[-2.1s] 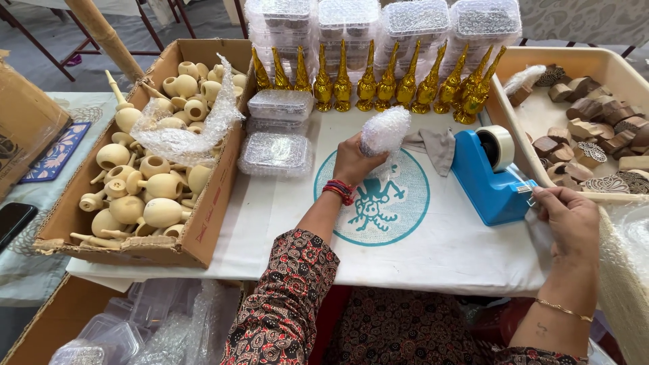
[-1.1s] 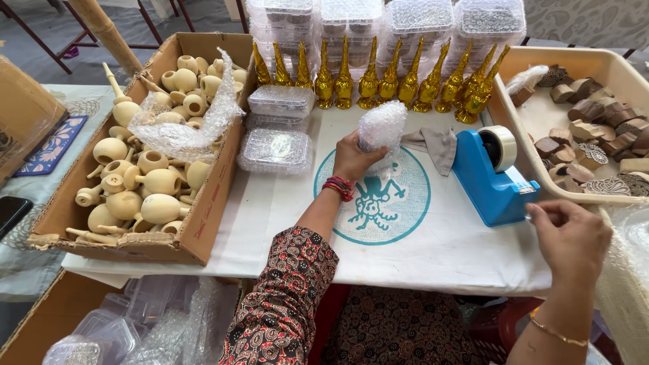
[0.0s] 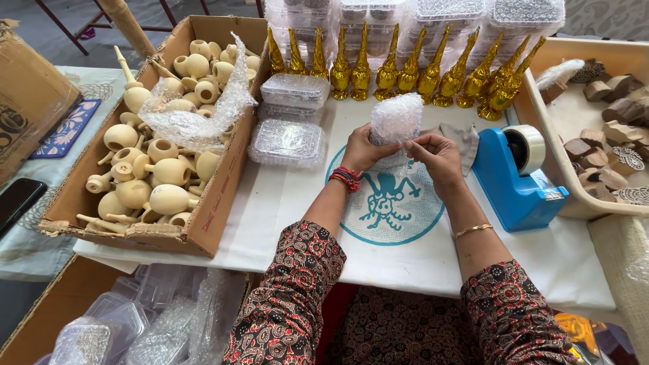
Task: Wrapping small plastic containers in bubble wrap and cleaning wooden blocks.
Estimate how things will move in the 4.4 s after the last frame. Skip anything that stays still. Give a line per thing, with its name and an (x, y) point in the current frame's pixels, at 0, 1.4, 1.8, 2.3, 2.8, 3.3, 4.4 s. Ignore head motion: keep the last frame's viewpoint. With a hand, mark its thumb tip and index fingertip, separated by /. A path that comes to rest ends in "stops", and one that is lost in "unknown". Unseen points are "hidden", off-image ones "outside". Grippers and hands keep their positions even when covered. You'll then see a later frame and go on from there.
bubble-wrapped plastic container: (396, 122) (398, 122) (398, 123) (396, 124) (366, 99) (362, 97) (412, 122)
left hand: (400, 148)/(391, 131) (400, 150)/(391, 132) (402, 155)/(393, 130) (403, 145)/(392, 128) (367, 110)/(362, 98) (359, 109)/(354, 99) (412, 151)/(392, 117)
right hand: (408, 145)/(411, 144) (401, 143)/(403, 145) (402, 143)/(405, 149) (398, 152)/(414, 165) (397, 162)/(416, 116) (433, 131)/(431, 130) (424, 137)/(425, 120)

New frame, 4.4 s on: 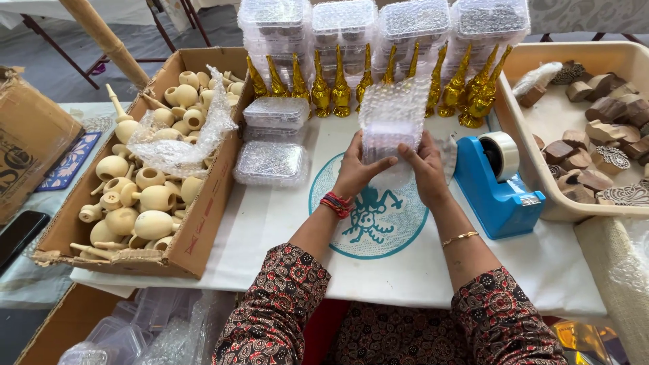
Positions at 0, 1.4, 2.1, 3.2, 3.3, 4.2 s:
bubble-wrapped plastic container: (391, 132) (401, 143) (393, 146) (393, 150) (394, 148) (391, 157)
left hand: (393, 159)/(374, 128) (373, 140)/(388, 134) (379, 144)/(384, 144) (384, 145)/(389, 146) (385, 145)/(389, 146) (385, 147)/(389, 128)
right hand: (402, 145)/(404, 128) (406, 148)/(401, 141) (406, 145)/(398, 140) (416, 145)/(402, 142) (417, 142)/(402, 140) (406, 144)/(406, 129)

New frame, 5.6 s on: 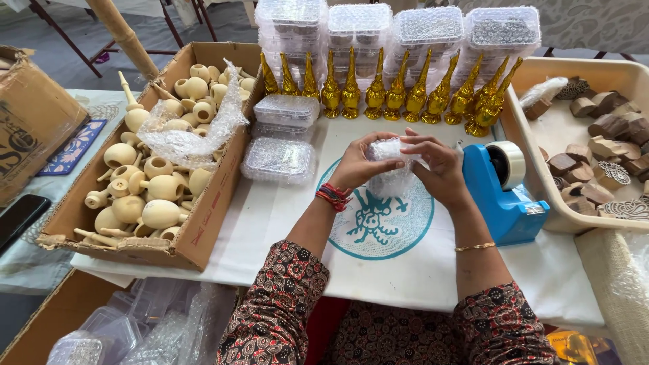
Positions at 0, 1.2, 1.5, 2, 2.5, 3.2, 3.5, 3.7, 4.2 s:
right hand: (407, 166)/(403, 154) (409, 165)/(409, 133) (407, 166)/(408, 135) (406, 167)/(408, 137) (408, 167)/(409, 139) (523, 169)/(530, 171) (536, 195)/(546, 194) (535, 193)/(541, 195) (550, 207)/(553, 208)

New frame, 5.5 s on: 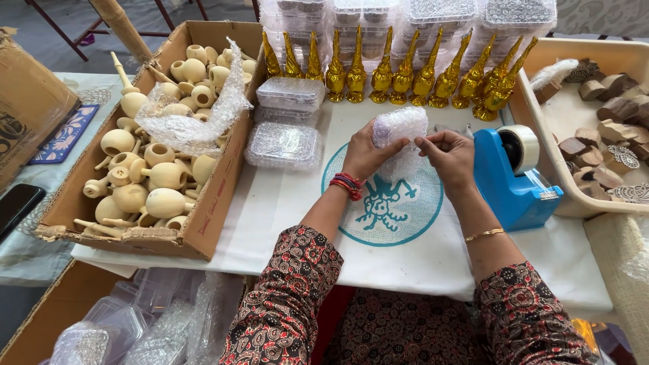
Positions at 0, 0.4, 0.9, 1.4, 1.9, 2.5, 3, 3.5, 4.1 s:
bubble-wrapped plastic container: (400, 136) (395, 133) (398, 134) (399, 138) (398, 134) (408, 134) stops
left hand: (407, 143)/(394, 125) (402, 140)/(393, 124) (404, 142)/(396, 125) (403, 144)/(397, 128) (404, 140)/(396, 124) (401, 137)/(396, 122) (409, 154)/(403, 137) (411, 151)/(402, 139) (413, 158)/(404, 138)
right hand: (418, 140)/(422, 142) (412, 136)/(416, 136) (417, 140)/(420, 129) (433, 133)/(420, 131) (424, 141)/(414, 131) (423, 138)/(418, 121) (419, 144)/(418, 120) stops

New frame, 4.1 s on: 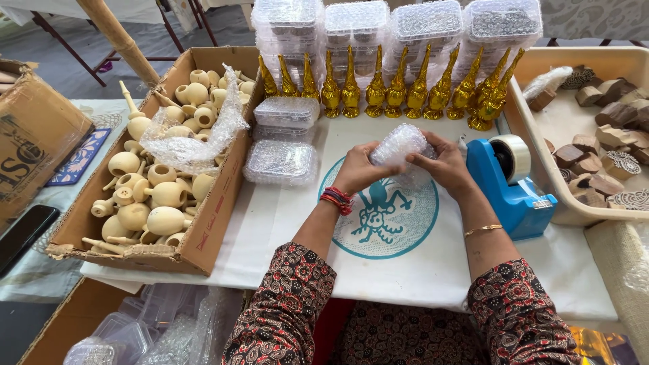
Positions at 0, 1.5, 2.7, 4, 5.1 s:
left hand: (402, 170)/(393, 151) (401, 163)/(390, 143) (391, 149)/(374, 122) (375, 142)/(361, 117) (380, 144)/(380, 142)
right hand: (406, 159)/(409, 133) (554, 201)/(563, 198) (402, 153)/(413, 128) (401, 162)/(423, 158) (429, 152)/(427, 132)

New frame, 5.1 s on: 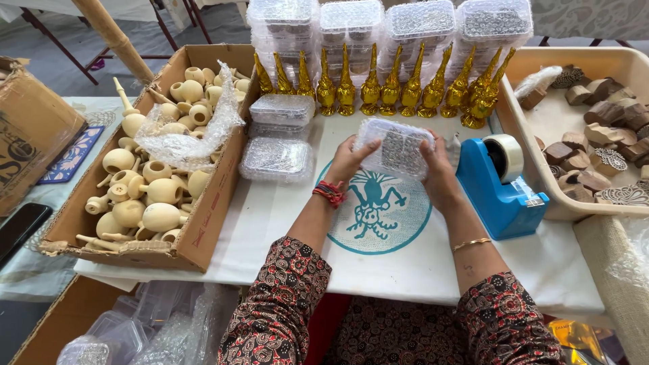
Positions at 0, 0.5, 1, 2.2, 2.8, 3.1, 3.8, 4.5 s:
bubble-wrapped plastic container: (394, 148) (397, 162) (397, 166) (276, 145) (260, 144) (257, 143) (271, 134) (271, 134)
left hand: (375, 141)/(376, 138) (386, 142)/(373, 160) (384, 145)/(378, 167) (377, 164)/(367, 142) (375, 169)/(369, 154) (374, 169)/(368, 154) (378, 164)/(374, 154) (377, 164)/(373, 155)
right hand: (423, 148)/(421, 129) (421, 143)/(422, 142) (418, 146)/(420, 146) (296, 173)/(301, 116) (275, 171)/(282, 120) (272, 182)/(273, 122) (541, 99)/(557, 89) (553, 136)/(556, 123)

